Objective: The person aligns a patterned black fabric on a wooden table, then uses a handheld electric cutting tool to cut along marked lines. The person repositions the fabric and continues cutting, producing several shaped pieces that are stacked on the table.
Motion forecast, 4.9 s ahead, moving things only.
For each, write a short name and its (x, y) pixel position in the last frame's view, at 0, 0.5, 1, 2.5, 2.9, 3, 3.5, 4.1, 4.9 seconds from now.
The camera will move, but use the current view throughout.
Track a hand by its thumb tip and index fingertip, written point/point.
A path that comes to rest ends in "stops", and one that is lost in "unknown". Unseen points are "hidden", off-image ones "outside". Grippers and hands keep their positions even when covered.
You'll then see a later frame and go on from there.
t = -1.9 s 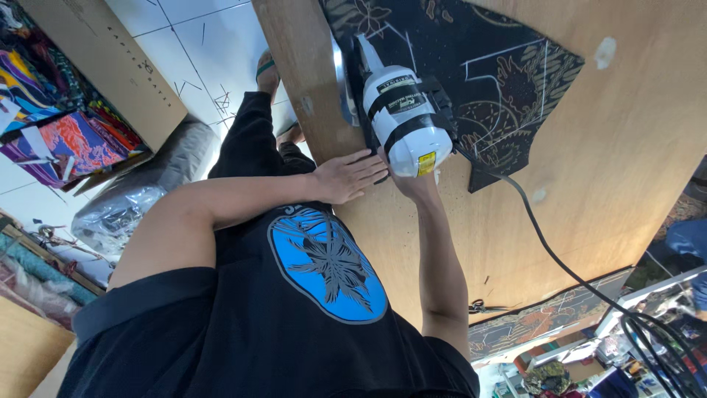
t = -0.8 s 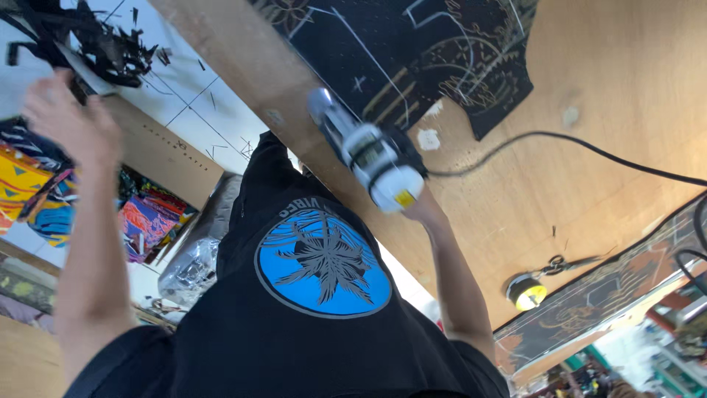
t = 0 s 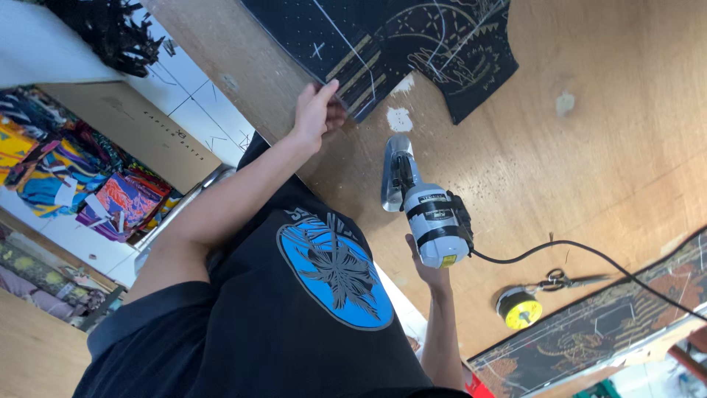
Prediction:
white electric fabric cutter: (431, 219) (426, 199) (403, 180) (390, 132) (385, 112) (384, 107) (369, 57) outside (414, 212)
large black patterned fabric panel: (403, 39) (382, 50) (389, 31) stops
left hand: (334, 84)/(334, 91) (307, 106)/(305, 117) (300, 119)/(286, 105) (314, 123)/(293, 64) (271, 53)/(244, 6) (270, 53)/(243, 3) (272, 55)/outside (268, 40)/outside (264, 33)/outside
right hand: (409, 238)/(418, 227) (426, 232)/(427, 214) (397, 212)/(397, 200) (369, 164)/(375, 156) (360, 145)/(366, 138) (360, 140)/(366, 137) (342, 99)/(351, 92) (289, 2)/outside (400, 227)/(408, 223)

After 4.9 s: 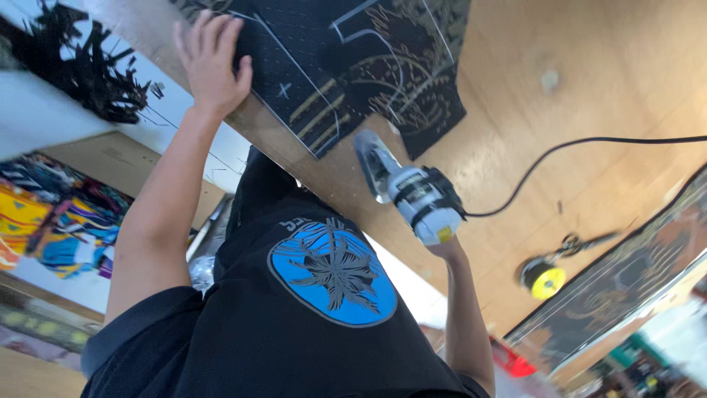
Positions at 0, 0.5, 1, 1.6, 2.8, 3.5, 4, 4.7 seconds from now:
white electric fabric cutter: (422, 201) (413, 250) (411, 240) (373, 239) (363, 241) (338, 233) (340, 230) (363, 201)
large black patterned fabric panel: (370, 55) (395, 59) (395, 71) (396, 88) stops
black X-marked fabric piece with gold stripes: (282, 91) (282, 91) (282, 91) (269, 87) (300, 103) (308, 101) (307, 96) (299, 86)
left hand: (252, 60)/(242, 19) (380, 91)/(402, 61) unknown
right hand: (412, 218)/(418, 212) (380, 259)/(380, 267) (370, 242)/(368, 252) (335, 245)/(332, 259) (330, 249)/(330, 260) (306, 245)/(310, 245) (308, 236)/(314, 237) (326, 206)/(325, 215)

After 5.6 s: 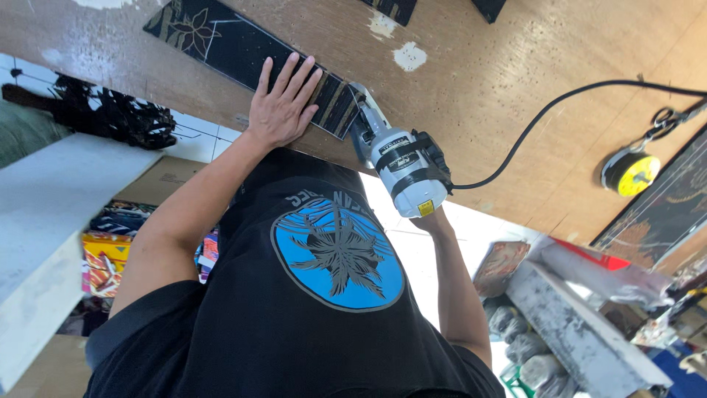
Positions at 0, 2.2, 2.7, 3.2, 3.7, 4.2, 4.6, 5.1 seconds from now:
white electric fabric cutter: (407, 168) (358, 72) (326, 62) (304, 25) (341, 92) (317, 75) (284, 37) (284, 43)
black X-marked fabric piece with gold stripes: (252, 60) (249, 66) (246, 59) (233, 58) (186, 61) (185, 64) (172, 69) (121, 47)
left hand: (317, 106)/(318, 69) outside (272, 71)/(249, 26) (269, 79)/(251, 30) (241, 59)/(226, 5) (246, 58)/(228, 3) (244, 56)/(222, 1) (188, 10)/outside
right hand: (394, 202)/(399, 182) (370, 128)/(367, 112) (337, 122)/(349, 125) (321, 99)/(334, 115) (369, 148)/(361, 133) (341, 134)/(343, 121) (315, 106)/(322, 94) (319, 111)/(323, 92)

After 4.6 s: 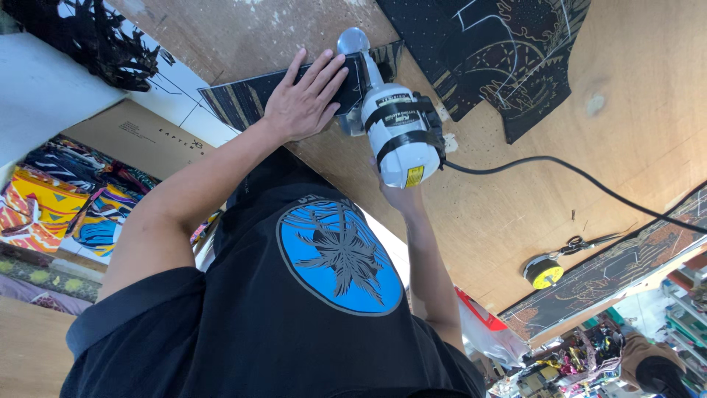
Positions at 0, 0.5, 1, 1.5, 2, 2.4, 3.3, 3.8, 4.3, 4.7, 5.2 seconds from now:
white electric fabric cutter: (399, 130) (393, 131) (420, 245) (499, 248) (555, 218) (572, 191) (557, 177) stops
black X-marked fabric piece with gold stripes: (282, 94) (253, 64) (249, 43) (249, 43) (249, 43) (249, 43) (249, 43) (253, 41) outside outside hidden
small black floral fabric offcut: (383, 57) (383, 57) (377, 88) (384, 116) (393, 164) (350, 159) hidden hidden hidden hidden hidden
left hand: (338, 106)/(344, 65) (314, 58)/(311, 15) (381, 124)/(371, 56) (403, 153)/(404, 95) (391, 173)/(404, 171) (343, 162)/(360, 159) (118, 141)/(117, 124) (28, 67)/(34, 58) outside outside unknown
right hand: (372, 161)/(377, 152) (372, 164)/(377, 150) (399, 250)/(406, 251) (452, 240)/(454, 246) (519, 204)/(506, 211) (517, 192)/(513, 183) (287, 20)/outside (287, 12)/outside outside unknown

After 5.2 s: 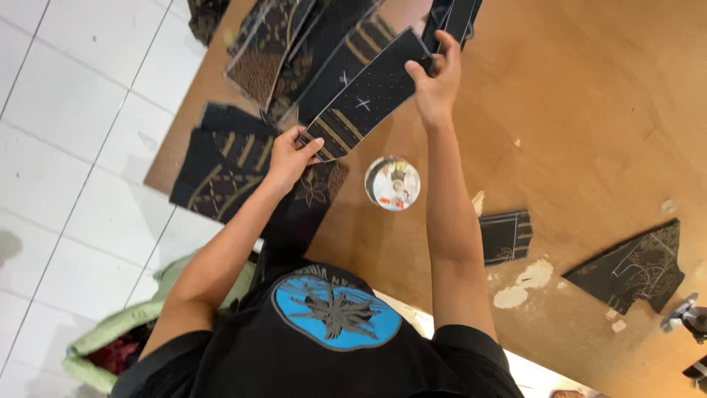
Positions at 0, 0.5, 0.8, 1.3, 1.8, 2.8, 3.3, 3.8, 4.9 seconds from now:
black X-marked fabric piece with gold stripes: (367, 97) (352, 83) (349, 85) (352, 85) (322, 114) stops
stack of long curved patterned fabric pieces: (271, 46) (271, 46) (271, 46) (285, 43) (275, 39) (271, 190) (251, 175) (243, 166) (265, 172)
left hand: (321, 138)/(317, 138) (315, 127)/(310, 124) (298, 113)/(283, 100) (293, 47)/(251, 8) (269, 53)/(259, 29) (210, 170)/(223, 148) (179, 146)/(174, 109) (164, 125)/(151, 109) (162, 110)/(164, 96)
right hand: (403, 58)/(432, 22) (372, 24)/outside (370, 39)/(382, 7) (372, 61)/(392, 29) (323, 1)/(294, 18) (349, 246)/(359, 226) (351, 212)/(354, 203) (356, 201)/(350, 197) (388, 224)/(398, 221)

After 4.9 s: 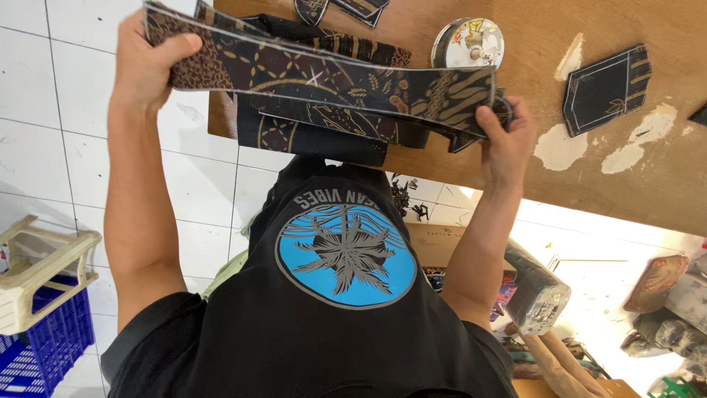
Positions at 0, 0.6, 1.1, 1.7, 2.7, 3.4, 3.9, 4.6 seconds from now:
black X-marked fabric piece with gold stripes: (362, 9) (362, 9) (362, 9) (362, 9) (362, 9) (362, 9) outside (335, 98)
stack of long curved patterned fabric pieces: (326, 86) (331, 108) (327, 103) (344, 93) (324, 126) stops
left hand: (194, 44)/(191, 26) (231, 79)/(219, 64) (341, 172)/(340, 169) (313, 100)/(354, 99) (229, 62)/(207, 49) (398, 6)/outside outside (274, 95)/(266, 67)
right hand: (482, 111)/(493, 104) (435, 143)/(444, 136) (422, 135)/(420, 134) (434, 113)/(448, 99) (470, 145)/(485, 141) (436, 127)/(453, 115) (425, 106)/(429, 94) (424, 106)/(430, 96)

